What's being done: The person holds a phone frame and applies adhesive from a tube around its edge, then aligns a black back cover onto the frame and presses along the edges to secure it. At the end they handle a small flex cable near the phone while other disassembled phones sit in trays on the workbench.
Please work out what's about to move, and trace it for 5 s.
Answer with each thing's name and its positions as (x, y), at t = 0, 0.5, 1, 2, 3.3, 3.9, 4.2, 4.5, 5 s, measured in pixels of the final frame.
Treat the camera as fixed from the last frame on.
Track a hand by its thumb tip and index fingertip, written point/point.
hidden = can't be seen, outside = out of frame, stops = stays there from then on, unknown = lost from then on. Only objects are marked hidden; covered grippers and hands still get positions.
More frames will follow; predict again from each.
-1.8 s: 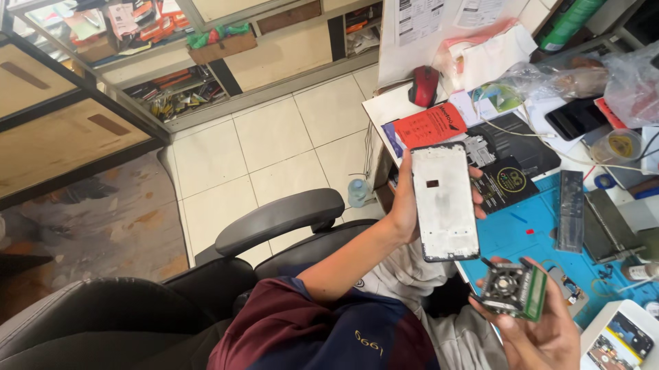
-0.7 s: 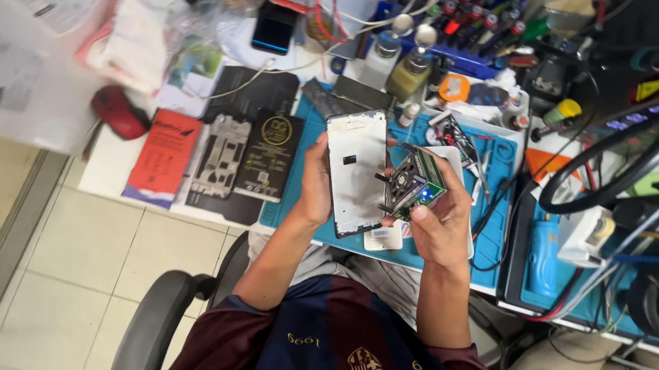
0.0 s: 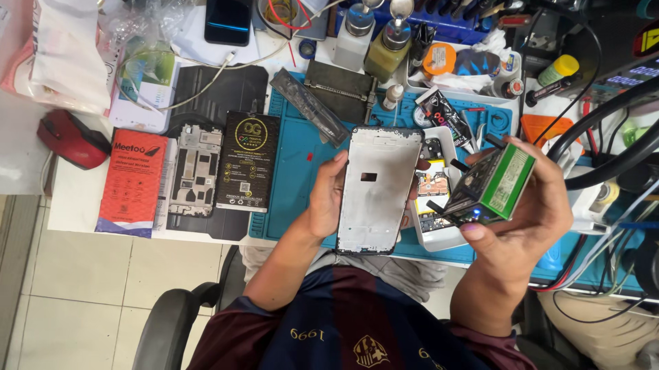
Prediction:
silver phone frame with black rim: (378, 190) (378, 209) (375, 184) (292, 199) (285, 259) (285, 266) (285, 269) (286, 267) (281, 271)
small black and green cooling fan: (489, 185) (478, 227) (437, 210) (397, 266) (459, 288) (454, 282) (450, 277) (443, 274) (435, 280)
left hand: (344, 150)/(404, 149) (343, 167)/(410, 175) (327, 153)/(393, 138) (232, 248)/(290, 155) (220, 301)/(255, 226) (230, 321)/(259, 234) (234, 331)/(259, 235) (237, 334)/(260, 235) (238, 340)/(258, 237)
right hand: (468, 226)/(517, 147) (449, 272)/(507, 184) (412, 253)/(457, 173) (387, 290)/(409, 223) (443, 320)/(475, 245) (439, 313)/(471, 237) (435, 305)/(468, 233) (425, 302)/(457, 227) (416, 306)/(450, 231)

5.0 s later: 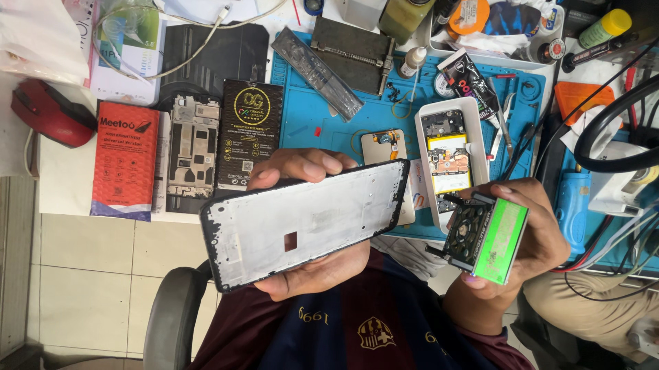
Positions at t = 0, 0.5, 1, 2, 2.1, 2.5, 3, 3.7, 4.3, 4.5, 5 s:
silver phone frame with black rim: (306, 223) (304, 157) (320, 174) (310, 197) (310, 199) (310, 202) (312, 197) (314, 181) (375, 158) (325, 148) (320, 164)
small black and green cooling fan: (483, 237) (547, 234) (477, 253) (507, 220) (505, 219) (504, 225) (503, 231) (496, 245) (454, 227) (525, 171) (520, 156)
left hand: (257, 298)/(279, 183) (232, 198)/(280, 108) (239, 214)/(294, 126) (244, 258)/(286, 151) (247, 259)/(287, 153) (243, 254)/(282, 160) (239, 245)/(282, 154) (239, 227)/(283, 138) (328, 152)/(403, 118) (275, 123)/(335, 95) (287, 127)/(335, 132)
right hand: (460, 265)/(502, 182) (553, 268)/(565, 188) (474, 283)/(486, 199) (522, 252)/(506, 175) (519, 254)/(507, 174) (517, 262)/(508, 179) (516, 269)/(507, 185) (499, 277)/(510, 193) (443, 259)/(484, 187) (510, 185)/(547, 161) (497, 155)/(534, 135)

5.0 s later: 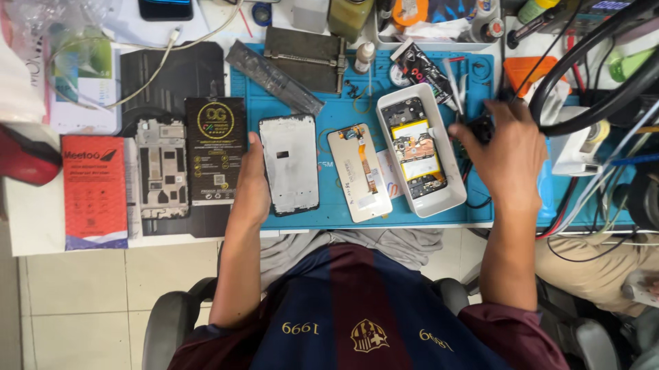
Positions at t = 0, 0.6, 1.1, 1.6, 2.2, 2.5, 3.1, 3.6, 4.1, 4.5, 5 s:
silver phone frame with black rim: (289, 164) (279, 163) (261, 167) (261, 167) (261, 167) (261, 167) (283, 186) (289, 193) (177, 183) (166, 166) (177, 156)
black Meetoo adhesive tube: (423, 72) (458, 42) (361, 163) (365, 179) (408, 161) (389, 164) (405, 188) (424, 197) (449, 221) (454, 225) (449, 235)
small white tube cap: hidden hidden (299, 177) (297, 193) (226, 144) (197, 124) stops
left hand: (251, 133)/(301, 132) (266, 146)/(249, 130) (294, 185)/(294, 178) (295, 224)/(294, 187) (245, 138)/(204, 99) (285, 150)/(253, 94) (285, 184)/(260, 143) (269, 190)/(288, 152) (192, 231)/(310, 108) (184, 231)/(305, 108) (184, 209)/(295, 102)
right hand: (460, 132)/(490, 107) (463, 66)/(473, 48) (321, 171)/(316, 157) (331, 187)/(325, 170) (367, 163)/(372, 141) (351, 165)/(357, 150) (367, 193)/(377, 166) (383, 200)/(396, 172) (405, 223)/(415, 195) (406, 213)/(417, 196) (399, 214)/(415, 204)

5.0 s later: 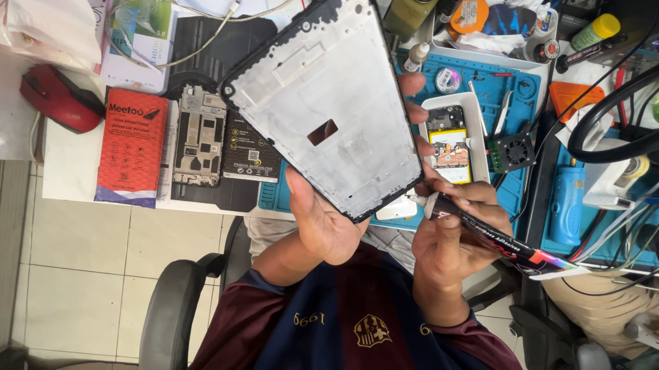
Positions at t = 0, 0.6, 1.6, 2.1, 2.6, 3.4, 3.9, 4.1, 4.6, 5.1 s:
silver phone frame with black rim: (332, 111) (334, 111) (339, 113) (341, 113) (298, 98) (54, 138) (135, 131) (221, 133) (273, 136) (274, 135)
black Meetoo adhesive tube: (496, 241) (496, 240) (497, 239) (499, 239) (518, 215) (313, 126) (322, 137) stops
small white tube cap: (248, 99) (248, 99) (248, 99) (248, 99) (248, 99) (248, 99) (255, 93) (367, 157) (334, 188) (332, 187)
left hand: (277, 170)/(380, 88) (281, 177)/(373, 83) (288, 178)/(382, 91) (286, 178)/(386, 91) (252, 147)/(326, 67) (53, 184)/(72, 106) (119, 133)/(173, 95) (198, 124)/(260, 105) (250, 124)/(302, 118) (251, 125)/(302, 118)
right hand: (447, 214)/(463, 206) (447, 211)/(462, 203) (453, 209)/(468, 202) (456, 210)/(474, 201) (478, 195)/(481, 185) (314, 139)/(329, 107) (251, 95)/(245, 88) (339, 138)/(344, 130) (332, 194)/(337, 190) (330, 194)/(335, 189)

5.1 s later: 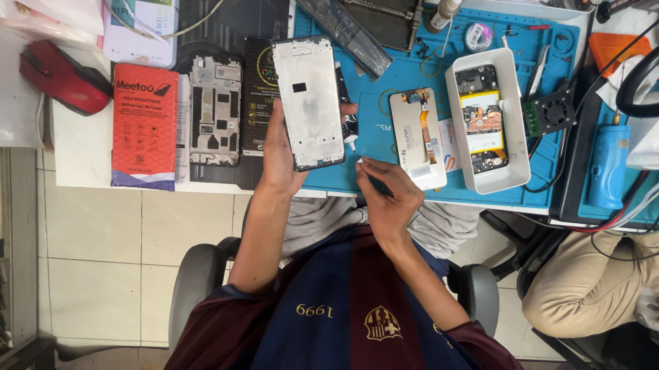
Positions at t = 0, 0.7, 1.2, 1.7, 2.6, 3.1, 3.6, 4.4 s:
silver phone frame with black rim: (309, 104) (312, 105) (313, 104) (316, 106) (318, 98) (317, 100) (313, 94) (387, 55)
small white tube cap: (360, 161) (360, 160) (362, 159) (361, 159) (359, 144) (359, 142) (362, 143) hidden
left hand: (276, 97)/(330, 86) (278, 98)/(334, 91) (280, 97)/(336, 90) (283, 99)/(340, 93) (285, 89)/(343, 86) (283, 89)/(340, 84) (276, 93)/(335, 72) (321, 101)/(443, 62)
right hand: (360, 168)/(366, 163) (360, 168)/(365, 163) (361, 165)/(367, 162) (360, 165)/(366, 161) (356, 152)/(363, 140) (360, 142)/(366, 148) (386, 137)/(381, 136) (422, 198)/(441, 180)

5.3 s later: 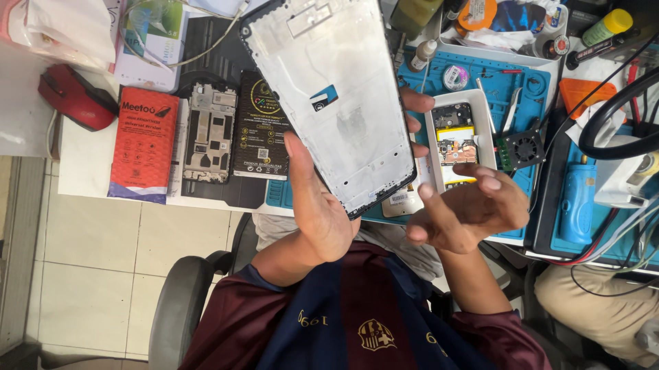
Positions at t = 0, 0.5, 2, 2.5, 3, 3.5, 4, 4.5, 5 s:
silver phone frame with black rim: (335, 103) (328, 98) (329, 120) (355, 139) (375, 141) (392, 144) (394, 145) (394, 153) (398, 149)
phone display panel with flex cable: (408, 190) (408, 190) (390, 168) (422, 201) (483, 233) (447, 232) (526, 190) (553, 142) (512, 108)
left hand: (273, 133)/(386, 108) (270, 123)/(372, 94) (283, 122)/(363, 109) (307, 137)/(389, 129) (328, 136)/(411, 134) (347, 137)/(422, 133) (359, 155)/(415, 132) (369, 179)/(408, 135) (381, 192)/(402, 148)
right hand: (409, 237)/(418, 188) (412, 237)/(410, 179) (376, 205)/(434, 148) (436, 247)/(432, 171) (503, 306)/(465, 184) (551, 283)/(450, 201) (581, 223)/(543, 178) (603, 205)/(552, 123) (462, 198)/(580, 134)

